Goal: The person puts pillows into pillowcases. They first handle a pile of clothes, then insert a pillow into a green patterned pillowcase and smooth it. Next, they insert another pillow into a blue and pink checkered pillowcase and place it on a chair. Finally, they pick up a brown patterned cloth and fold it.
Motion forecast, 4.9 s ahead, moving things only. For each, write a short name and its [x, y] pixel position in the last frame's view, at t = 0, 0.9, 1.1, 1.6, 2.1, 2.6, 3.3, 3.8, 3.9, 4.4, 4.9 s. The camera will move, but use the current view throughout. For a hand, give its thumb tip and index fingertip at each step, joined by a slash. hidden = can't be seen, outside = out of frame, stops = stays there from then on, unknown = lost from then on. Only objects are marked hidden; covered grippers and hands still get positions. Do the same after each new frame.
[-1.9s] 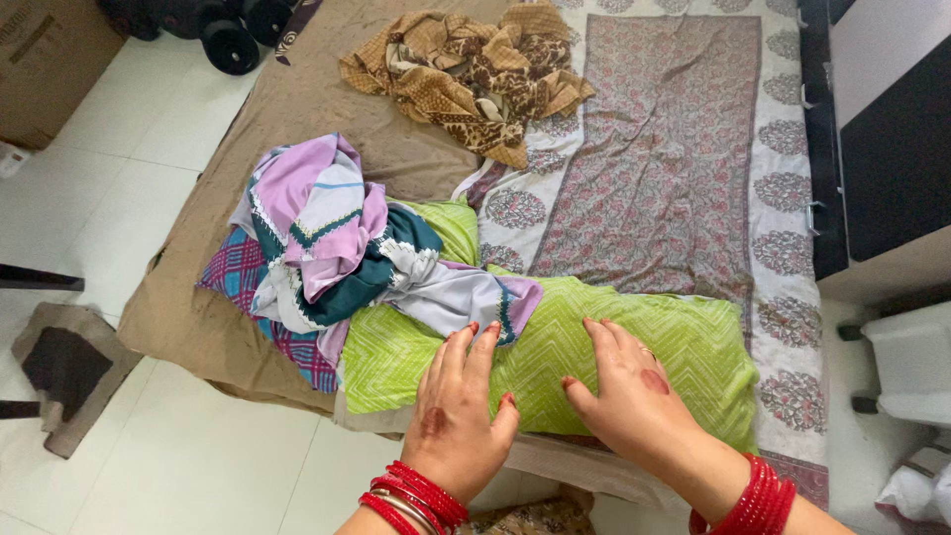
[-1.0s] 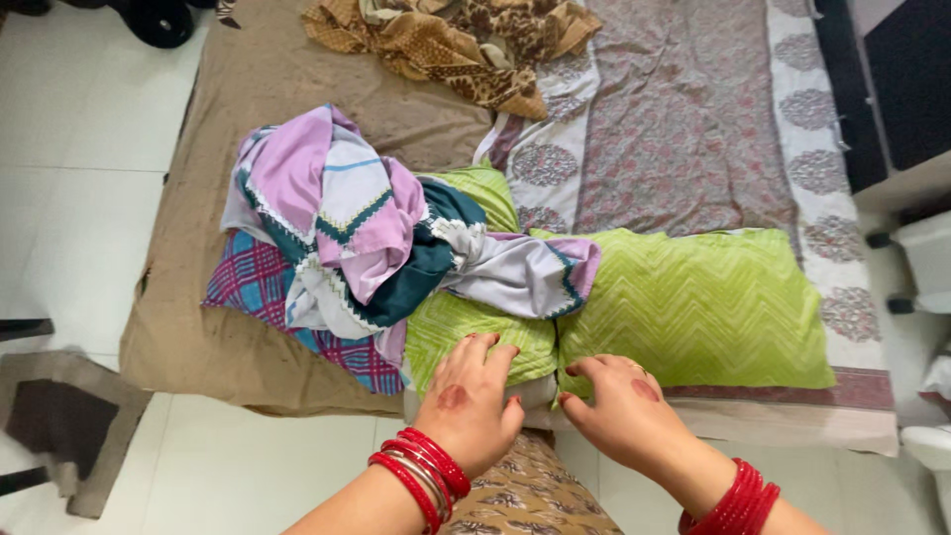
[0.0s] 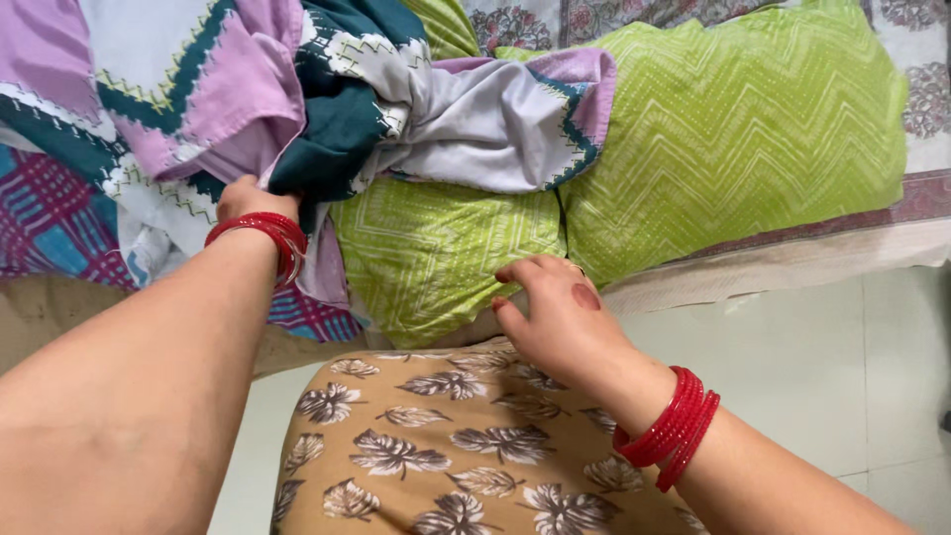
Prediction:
pink, teal and white patterned sheet: [267, 111] [179, 137] [340, 234] [342, 188] [375, 161] outside outside outside outside outside hidden

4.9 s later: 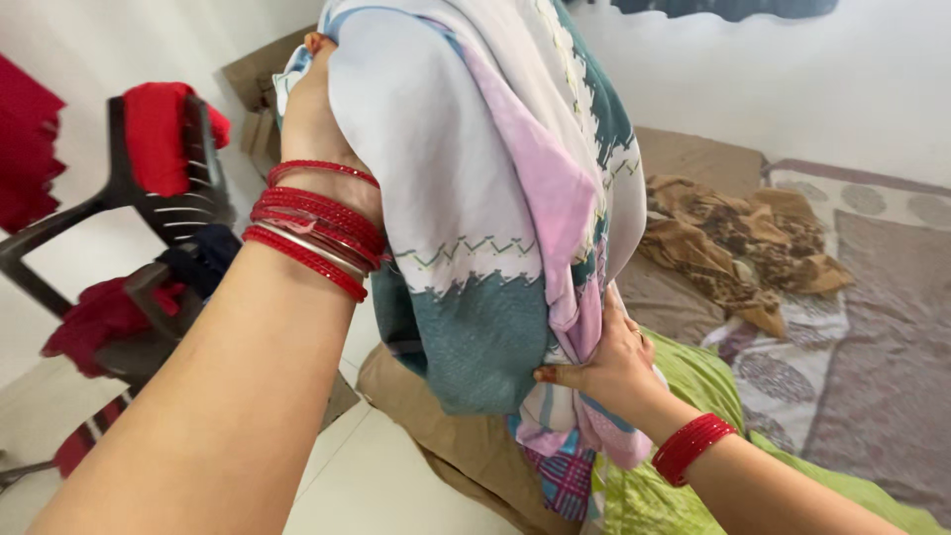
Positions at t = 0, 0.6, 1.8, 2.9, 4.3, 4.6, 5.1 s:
pink, teal and white patterned sheet: [490, 223] [375, 271] [403, 192] [522, 230] [453, 215] [444, 152] [442, 246]
left hand: [340, 31]/[381, 34] [299, 290]/[283, 282] [240, 39]/[267, 39] [515, 90]/[530, 65] [445, 159]/[470, 166] [409, 64]/[427, 57] [418, 267]/[382, 185]
right hand: [547, 373]/[601, 284] [427, 140]/[398, 145] [664, 150]/[640, 152] [488, 410]/[498, 389] [451, 244]/[502, 170] [453, 281]/[466, 257] [482, 170]/[468, 172]

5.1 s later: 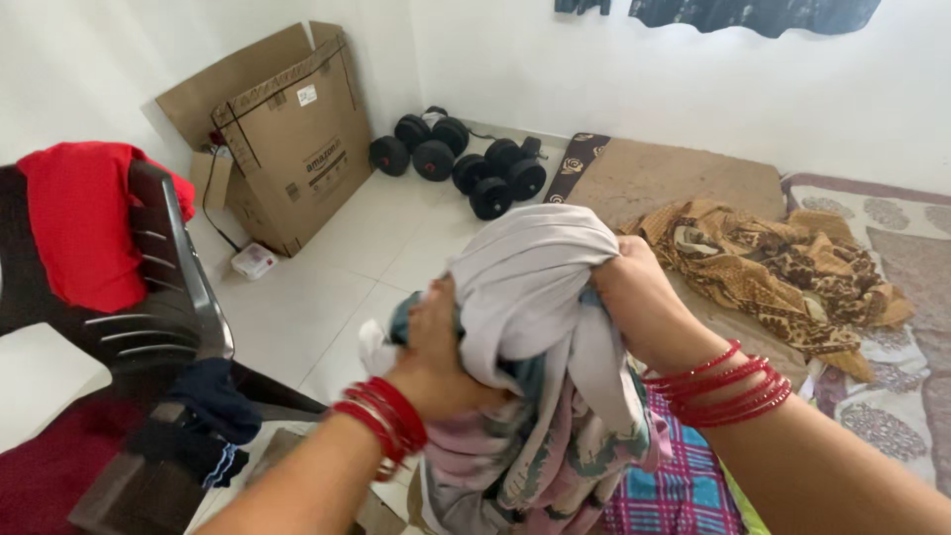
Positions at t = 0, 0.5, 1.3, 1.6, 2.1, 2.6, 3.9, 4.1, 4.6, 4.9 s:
pink, teal and white patterned sheet: [528, 364] [429, 292] [206, 400] outside outside outside outside outside outside outside
maroon cloth: [62, 461] [62, 461] hidden hidden hidden hidden [120, 358] [83, 306] outside [173, 195]
left hand: [489, 382]/[426, 283] [295, 177]/[349, 151] [266, 463]/[272, 459] outside outside outside outside outside outside/[10, 384] outside
right hand: [577, 271]/[556, 272] [485, 399]/[544, 259] [235, 332]/[272, 288] outside/[20, 440] outside outside [98, 347]/[130, 336] [70, 308]/[103, 301] outside [122, 164]/[176, 157]

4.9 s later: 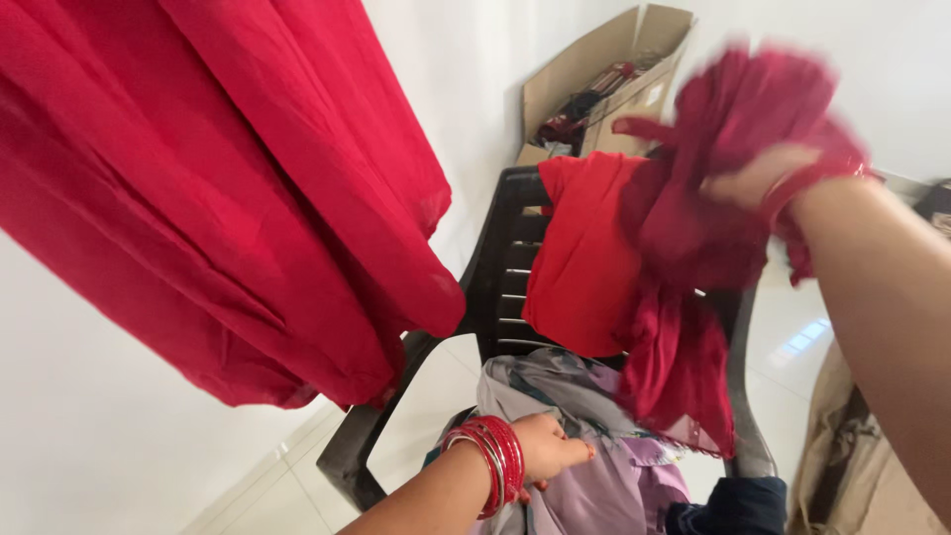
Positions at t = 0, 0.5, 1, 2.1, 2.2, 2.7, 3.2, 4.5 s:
pink, teal and white patterned sheet: [572, 446] [566, 417] [551, 411] hidden hidden hidden hidden hidden
maroon cloth: [713, 223] [690, 245] [664, 254] hidden hidden hidden hidden hidden
left hand: [592, 447]/[558, 452] [585, 425]/[563, 436] [592, 428]/[569, 434] outside outside outside outside outside
right hand: [716, 182]/[757, 180] [744, 234]/[753, 225] [644, 380]/[647, 357] outside outside outside outside outside

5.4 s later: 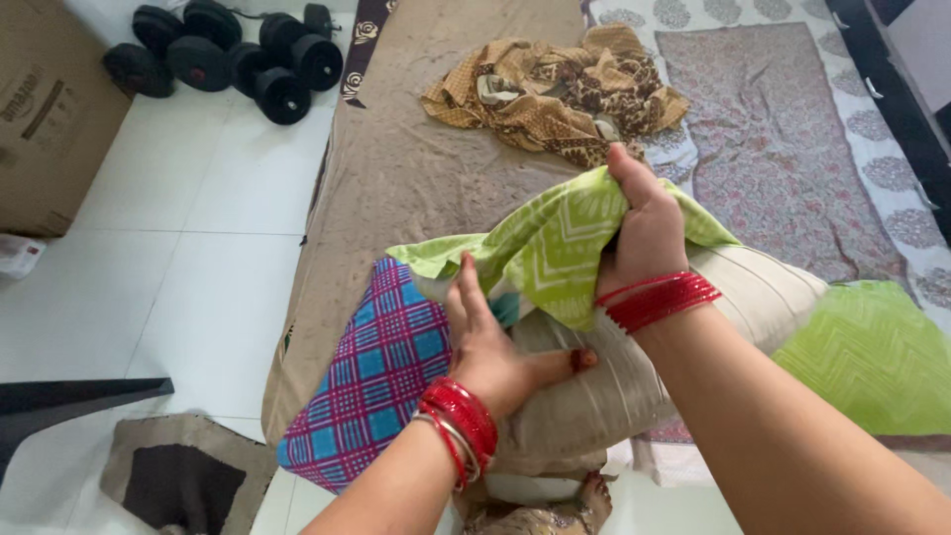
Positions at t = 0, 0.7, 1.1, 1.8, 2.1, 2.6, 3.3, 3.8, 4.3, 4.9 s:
green zigzag pillowcase: [557, 245] [470, 229] [413, 351] [474, 342] [447, 279] [585, 326] [528, 389] [512, 443] [547, 414] [556, 413]
beige pillow: [639, 357] [539, 321] [532, 279] [553, 310] [557, 321] [485, 355] [444, 352] [486, 377] [502, 347] [552, 356]
left hand: [569, 344]/[476, 256] [445, 190]/[445, 187] [440, 239]/[453, 211] [476, 217]/[447, 218] [459, 307]/[441, 295] [506, 172]/[526, 155] [434, 273]/[448, 267] [466, 304]/[445, 293] [331, 289]/[331, 285] [411, 254]/[420, 274]
right hand: [617, 159]/[584, 183] [591, 476]/[604, 324] [539, 302]/[547, 227] [533, 275]/[546, 241] [544, 257]/[549, 220] [567, 219]/[602, 179] [522, 232]/[532, 231] [568, 261]/[583, 275] [657, 284]/[690, 292] [709, 320]/[698, 330]

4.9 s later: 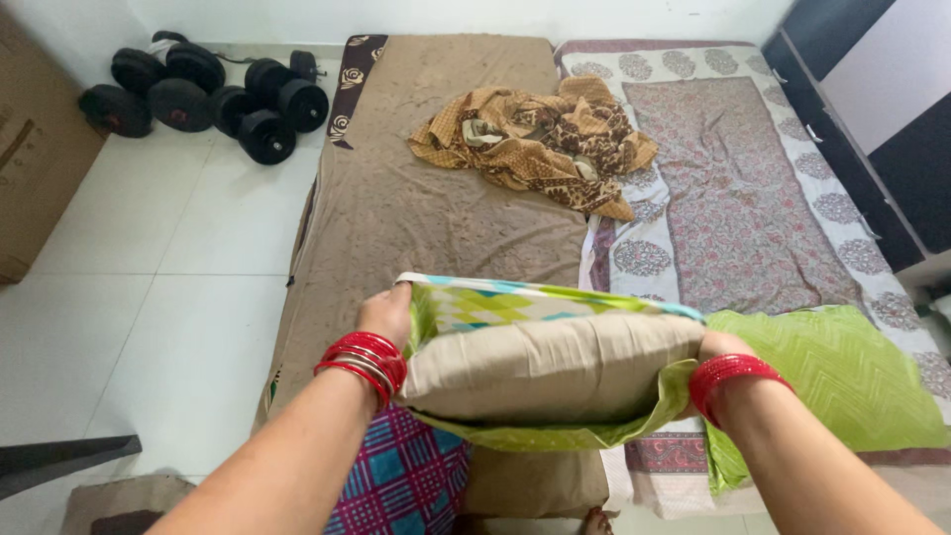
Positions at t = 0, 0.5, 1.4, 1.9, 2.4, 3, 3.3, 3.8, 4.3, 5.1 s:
green zigzag pillowcase: [550, 424] [545, 443] [528, 364] [554, 337] [550, 326] [566, 340] [560, 358] [565, 345] [540, 356] [532, 383]
beige pillow: [542, 369] [551, 388] [526, 270] [562, 239] [529, 265] [481, 271] [532, 278] [509, 244] [502, 226] [510, 269]
left hand: [403, 279]/[411, 299] [399, 284]/[406, 315] [360, 294]/[361, 284] [380, 245]/[382, 230] [371, 258]/[374, 240] [552, 298]/[555, 294] [543, 308]/[547, 303] [567, 292]/[545, 277] [572, 270]/[562, 273] [554, 313]/[574, 300]
right hand: [681, 322]/[673, 332] [662, 359]/[630, 373] [672, 286]/[667, 297] [743, 231]/[729, 229] [725, 255]/[703, 258] [629, 221]/[619, 231] [625, 238]/[618, 247] [629, 249]/[626, 261] [614, 288]/[598, 233] [567, 367]/[572, 356]

